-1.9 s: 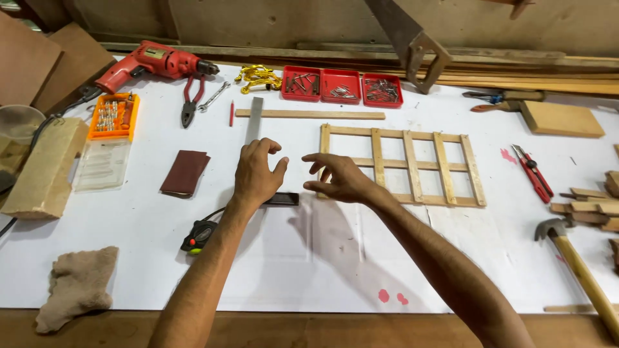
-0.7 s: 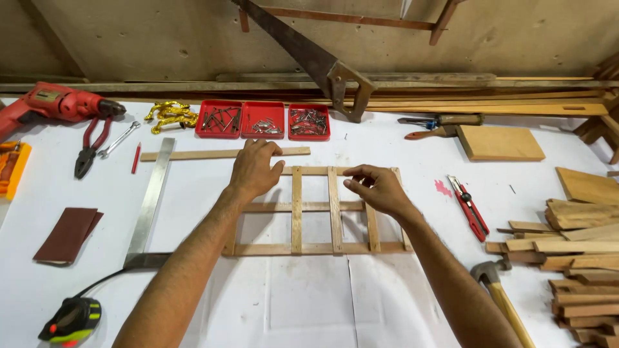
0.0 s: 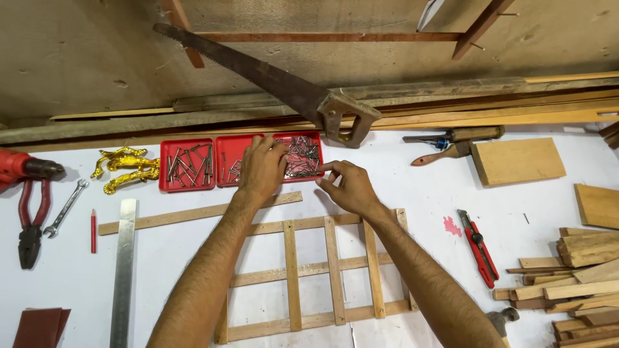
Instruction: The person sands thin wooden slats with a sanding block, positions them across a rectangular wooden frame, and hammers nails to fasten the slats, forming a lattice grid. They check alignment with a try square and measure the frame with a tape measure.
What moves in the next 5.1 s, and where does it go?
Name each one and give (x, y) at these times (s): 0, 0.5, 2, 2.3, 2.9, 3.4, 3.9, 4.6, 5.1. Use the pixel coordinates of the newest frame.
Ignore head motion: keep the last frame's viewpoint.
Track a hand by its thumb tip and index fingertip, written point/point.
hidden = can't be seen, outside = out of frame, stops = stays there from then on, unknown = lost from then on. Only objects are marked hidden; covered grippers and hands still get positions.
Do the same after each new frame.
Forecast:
claw hammer with wooden handle: (506, 340) (506, 340) (506, 340) (506, 340) (489, 312) (490, 318) (381, 323) (347, 267) (344, 283)
small steel nail: hidden hidden outside outside (520, 327) outside outside (277, 310) (284, 329)
left hand: (286, 159)/(286, 149) (297, 145)/(295, 142) outside outside (523, 329)/(523, 323) outside outside (275, 312)/(274, 305) (284, 332)/(280, 323)
right hand: (319, 182)/(321, 172) (328, 164)/(328, 155) outside outside outside outside outside (327, 320)/(327, 300) (324, 347)/(323, 331)

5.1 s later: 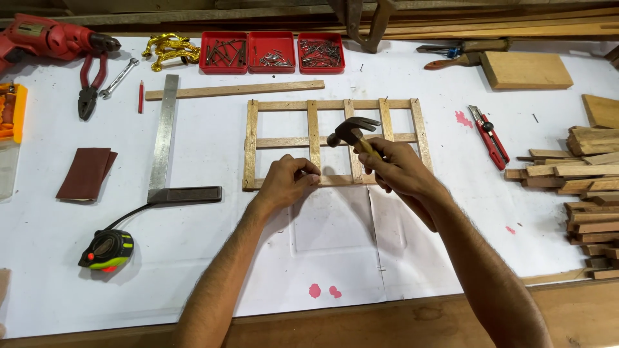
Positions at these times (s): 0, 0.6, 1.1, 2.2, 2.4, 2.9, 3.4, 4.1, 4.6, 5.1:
claw hammer with wooden handle: (370, 154) (355, 179) (358, 186) (365, 186) (374, 181) (394, 183) (392, 178) (367, 172) (359, 178) (362, 169)
small steel nail: (318, 177) (317, 176) (319, 179) (319, 180) (326, 188) hidden hidden (319, 176) stops
left hand: (318, 176)/(315, 173) (321, 182)/(318, 176) (323, 184)/(317, 175) (321, 182)/(316, 181) (325, 190)/(324, 187) (320, 194)/(318, 196) (316, 182)/(316, 177) stops
right hand: (360, 156)/(357, 156) (346, 186)/(352, 183) (350, 193)/(357, 192) (355, 191)/(360, 190) (363, 183)/(365, 181) (380, 184)/(380, 185) (381, 180)/(381, 187) (358, 178)/(357, 176) (349, 183)/(353, 180) (353, 172)/(353, 169)

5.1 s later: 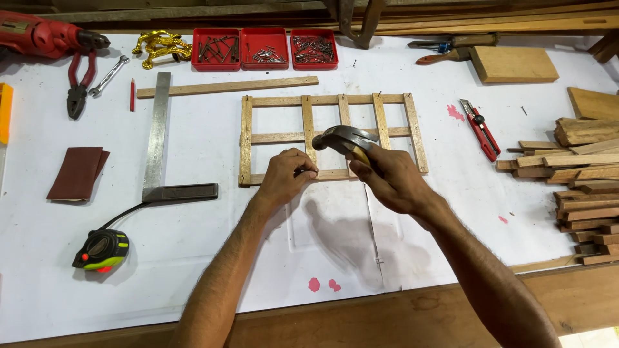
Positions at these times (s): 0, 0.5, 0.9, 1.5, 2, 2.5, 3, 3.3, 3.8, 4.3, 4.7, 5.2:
claw hammer with wooden handle: (363, 158) (361, 162) (346, 172) (345, 171) (409, 166) (524, 225) (549, 254) (525, 243) stops
left hand: (317, 174)/(314, 172) (315, 183)/(313, 167) (315, 182)/(310, 154) (316, 184)/(311, 156) (319, 173)/(324, 153) (467, 203)/(482, 167) (493, 210)/(513, 200) (481, 211)/(499, 195) (377, 173)/(387, 150) (298, 165)/(294, 140) (293, 156)/(295, 137) (300, 161)/(301, 139)
right hand: (354, 162)/(352, 160) (353, 165)/(354, 168) (340, 178)/(347, 188) (342, 177)/(347, 184) (395, 166)/(398, 169) (498, 213)/(505, 201) (519, 232)/(533, 229) (524, 222)/(538, 217) (419, 171)/(430, 154) (317, 161)/(318, 140) (314, 150)/(307, 133) (313, 156)/(309, 140)

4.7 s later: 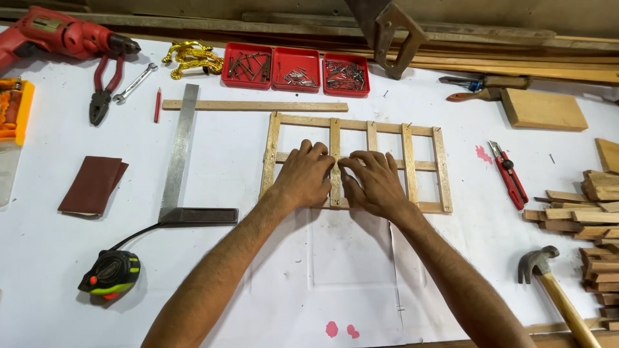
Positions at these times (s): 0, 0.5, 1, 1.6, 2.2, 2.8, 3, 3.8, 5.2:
folded maroon sandpaper: (93, 186) (93, 186) (93, 186) (93, 186) (88, 171) (178, 153) (241, 159) (366, 177) (351, 169)
left hand: (325, 184)/(328, 163) (333, 190)/(335, 166) (329, 202)/(333, 177) (111, 209)/(86, 187) (94, 196)/(65, 187) (167, 169)/(156, 157) (216, 165)/(195, 166) (359, 181)/(344, 163) (334, 186)/(345, 168)
right hand: (349, 181)/(343, 161) (348, 187)/(345, 169) (349, 197)/(348, 177) (163, 218)/(155, 192) (110, 191)/(101, 158) (207, 167)/(199, 161) (260, 206)/(257, 208) (374, 193)/(381, 163) (379, 192)/(351, 168)

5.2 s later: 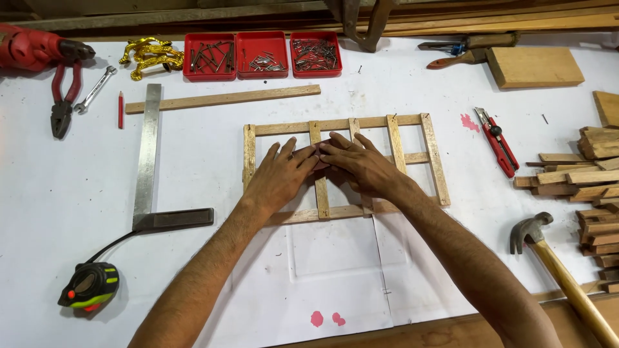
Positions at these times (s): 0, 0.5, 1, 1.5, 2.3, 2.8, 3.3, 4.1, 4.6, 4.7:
folded maroon sandpaper: (322, 156) (319, 161) (322, 175) (317, 139) (324, 184) (319, 159) (317, 153) (320, 168) (321, 152) (322, 157)
left hand: (304, 174)/(314, 155) (307, 177)/(318, 154) (312, 191)/(317, 171) (303, 148)/(313, 134) (301, 189)/(318, 172) (298, 170)/(305, 158) (296, 162)/(303, 150) (300, 174)/(309, 165) (303, 161)/(308, 153) (303, 167)/(307, 159)
right hand: (352, 176)/(320, 155) (343, 168)/(320, 157) (332, 192)/(327, 176) (327, 150)/(318, 131) (338, 203)/(320, 184) (329, 181)/(316, 161) (326, 174)/(314, 156) (331, 189)/(320, 174) (333, 169)/(323, 155) (333, 175)/(323, 161)

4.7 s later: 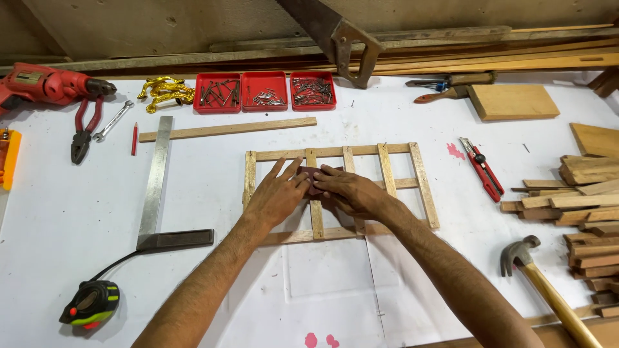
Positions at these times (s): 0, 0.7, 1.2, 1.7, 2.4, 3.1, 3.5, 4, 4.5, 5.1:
folded maroon sandpaper: (314, 181) (317, 189) (313, 166) (217, 193) (40, 247) (79, 233) stops
left hand: (298, 191)/(302, 183) (298, 202)/(305, 189) (299, 177)/(307, 167) (178, 182)/(165, 176) outside (49, 231)/(36, 228) (46, 223)/(35, 215) (229, 181)/(222, 170) (317, 202)/(308, 182) (336, 196)/(328, 180)
right hand: (326, 197)/(316, 184) (329, 208)/(318, 191) (326, 182)/(318, 165) (254, 161)/(249, 165) (70, 219)/(72, 212) (95, 217)/(100, 201) (111, 204)/(119, 190) (271, 179)/(277, 170) (370, 192)/(372, 174) (392, 194)/(389, 176)

